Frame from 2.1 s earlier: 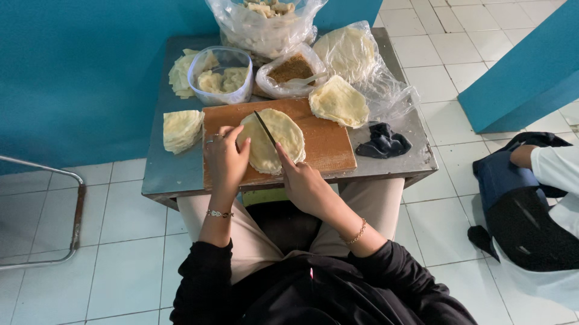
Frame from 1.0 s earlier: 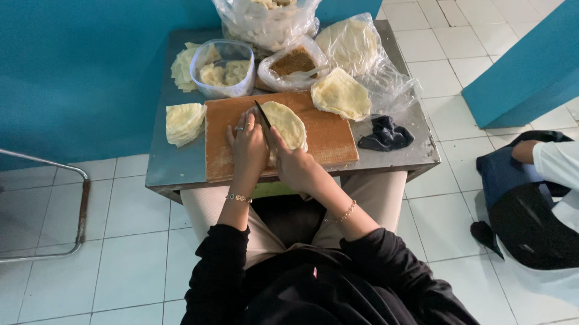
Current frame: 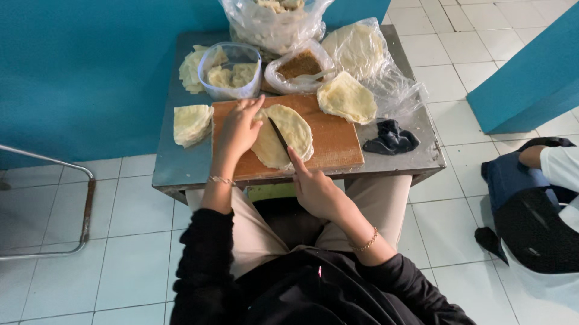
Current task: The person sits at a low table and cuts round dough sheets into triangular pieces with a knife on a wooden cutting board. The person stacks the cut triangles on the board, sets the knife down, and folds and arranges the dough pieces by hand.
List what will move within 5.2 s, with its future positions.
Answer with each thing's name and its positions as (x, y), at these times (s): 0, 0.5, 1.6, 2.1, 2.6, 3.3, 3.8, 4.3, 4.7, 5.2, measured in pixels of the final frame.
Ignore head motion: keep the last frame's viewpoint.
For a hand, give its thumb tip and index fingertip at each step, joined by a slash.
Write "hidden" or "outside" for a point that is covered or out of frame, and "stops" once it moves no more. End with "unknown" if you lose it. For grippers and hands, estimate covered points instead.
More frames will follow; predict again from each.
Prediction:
kitchen knife with wooden handle: (284, 144) (285, 149) (297, 169) (316, 194) (280, 154) (279, 154) (288, 166) (310, 153) (312, 89) (305, 101)
stack of pale dough sheets: (280, 136) (280, 137) (279, 135) (277, 136) (269, 146) (262, 151) (259, 155) (259, 151) (285, 142) (277, 132)
left hand: (261, 125)/(268, 103) (262, 142)/(280, 119) (267, 131)/(251, 111) (256, 126)/(249, 121) (245, 136)/(238, 127) (234, 157)/(225, 148) (231, 164)/(221, 155) (235, 157)/(224, 147) (273, 175)/(276, 142) (263, 118)/(262, 113)
right hand: (296, 179)/(292, 144) (298, 187)/(296, 152) (313, 211)/(311, 171) (340, 238)/(331, 194) (302, 181)/(291, 150) (303, 182)/(292, 152) (321, 197)/(304, 163) (329, 195)/(317, 162) (296, 145)/(304, 143) (288, 143)/(297, 134)

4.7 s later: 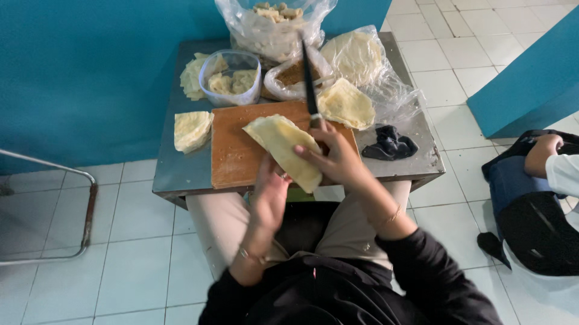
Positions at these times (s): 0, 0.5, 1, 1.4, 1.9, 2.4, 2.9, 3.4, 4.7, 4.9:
kitchen knife with wooden handle: (311, 95) (305, 107) (291, 98) (290, 101) (298, 79) (286, 63) (313, 113) (289, 147) (272, 134) (285, 145)
stack of pale dough sheets: (284, 148) (278, 138) (278, 142) (278, 143) (280, 144) (274, 125) (278, 132) (274, 131) (275, 125) (278, 129)
left hand: (272, 180)/(276, 147) (263, 124)/(262, 118) (263, 127)/(251, 121) (262, 128)/(251, 120) (262, 134)/(248, 124) (281, 137)/(268, 106) (271, 137)/(267, 125) (280, 155)/(273, 139) (271, 144)/(265, 136) (271, 145)/(266, 135)
right hand: (295, 150)/(303, 149) (288, 148)/(297, 139) (286, 145)/(303, 144) (286, 147)/(300, 147) (286, 139)/(297, 118) (279, 128)/(285, 109) (326, 143)/(328, 104) (311, 177)/(300, 148) (291, 164)/(281, 133) (306, 176)/(295, 143)

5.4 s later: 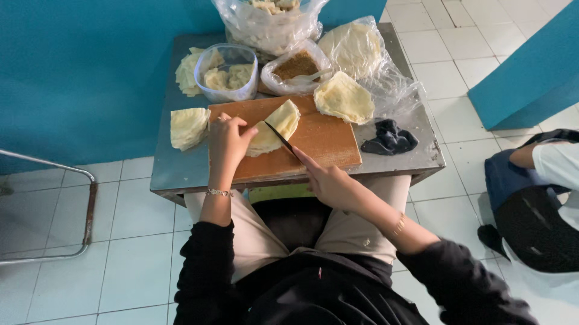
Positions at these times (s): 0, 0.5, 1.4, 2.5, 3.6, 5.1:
kitchen knife with wooden handle: (287, 144) (286, 143) (319, 201) (316, 199) (286, 125) (305, 131)
stack of pale dough sheets: (273, 129) (270, 129) (280, 119) (283, 121) (187, 121) (187, 121)
stack of pale dough sheets: (344, 98) (344, 98) (344, 98) (344, 98) (344, 98) (269, 114)
left hand: (256, 130)/(244, 126) (258, 135)/(247, 128) (275, 115)/(263, 110) (286, 122)/(269, 111) (182, 109)/(159, 83) (252, 113)/(259, 105)
right hand: (307, 176)/(296, 140) (305, 170)/(294, 138) (348, 227)/(332, 198) (348, 225)/(331, 196) (309, 147)/(307, 123) (326, 153)/(320, 127)

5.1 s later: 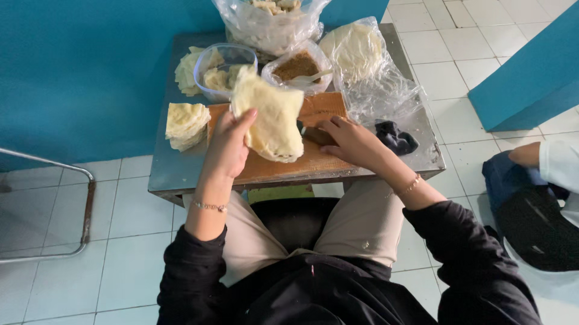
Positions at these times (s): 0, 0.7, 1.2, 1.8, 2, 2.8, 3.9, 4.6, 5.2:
kitchen knife with wooden handle: (305, 132) (286, 143) (281, 144) (289, 135) (292, 132) (304, 114) (325, 113) (311, 132) (281, 144)
stack of pale dough sheets: (269, 115) (273, 139) stops
left hand: (252, 113)/(259, 105) (250, 136)/(242, 123) (250, 127)/(247, 113) (258, 121)/(251, 112) (269, 132)/(265, 124) (268, 133)/(267, 119) (262, 102)/(262, 104) (185, 67)/(187, 63) (248, 120)/(260, 102)
right hand: (326, 153)/(320, 127) (307, 180)/(301, 146) (300, 184)/(293, 147) (316, 165)/(296, 137) (328, 159)/(300, 137) (341, 127)/(320, 118) (355, 128)/(336, 115) (342, 152)/(325, 132) (300, 178)/(292, 148)

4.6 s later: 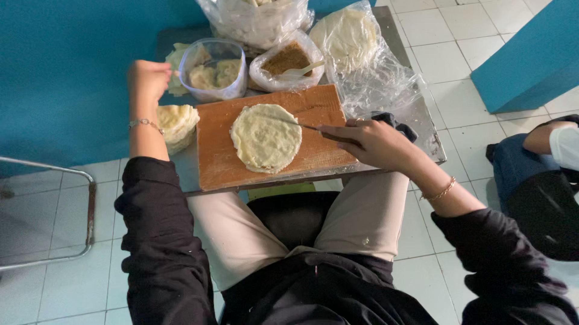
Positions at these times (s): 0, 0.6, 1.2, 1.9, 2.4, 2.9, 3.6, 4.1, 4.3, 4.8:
kitchen knife with wooden handle: (306, 126) (275, 140) (271, 138) (299, 168) (302, 169) (277, 142) (298, 162) (296, 155) (296, 154) (300, 100)
stack of pale dough sheets: (267, 138) (267, 138) (268, 136) (270, 135) (271, 135) (270, 135) (278, 143) (248, 134) (240, 128) (272, 129)
left hand: (174, 63)/(176, 59) (242, 116)/(253, 97) (247, 137)/(269, 115) (250, 135)/(272, 111) (257, 145)/(273, 113) (254, 145)/(272, 111) (255, 128)/(240, 113) (225, 116)/(228, 109) (205, 97)/(212, 91) (264, 138)/(262, 119)
right hand: (339, 146)/(321, 126) (297, 174)/(287, 143) (294, 174)/(282, 142) (331, 218)/(322, 180) (334, 218)/(324, 180) (302, 181)/(293, 146) (330, 213)/(323, 176) (321, 190)/(311, 155) (323, 189)/(310, 154) (320, 143)/(295, 142)

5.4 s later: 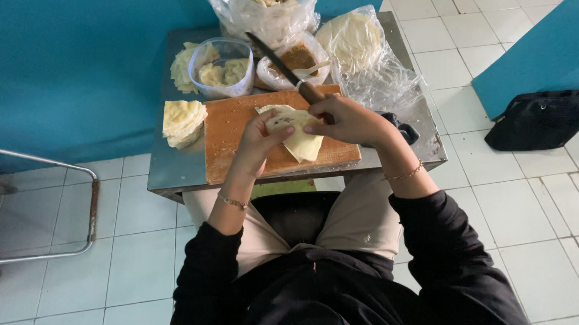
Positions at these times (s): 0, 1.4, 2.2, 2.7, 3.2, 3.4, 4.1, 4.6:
kitchen knife with wooden handle: (289, 75) (309, 67) (323, 127) (283, 150) (282, 152) (278, 145) (283, 153) (294, 169)
stack of pale dough sheets: (293, 131) (289, 132) (274, 126) stops
left hand: (291, 129)/(293, 113) (283, 115)/(281, 93) (272, 119)/(269, 109) (251, 128)/(248, 113) (254, 123)/(257, 115) (256, 132)/(254, 118) (257, 132)/(247, 126) (258, 133)/(244, 130)
right hand: (304, 131)/(309, 125) (316, 129)/(308, 106) (347, 180)/(349, 138) (301, 195)/(300, 157) (300, 197)/(298, 157) (292, 189)/(290, 149) (301, 199)/(299, 159) (317, 221)/(313, 179)

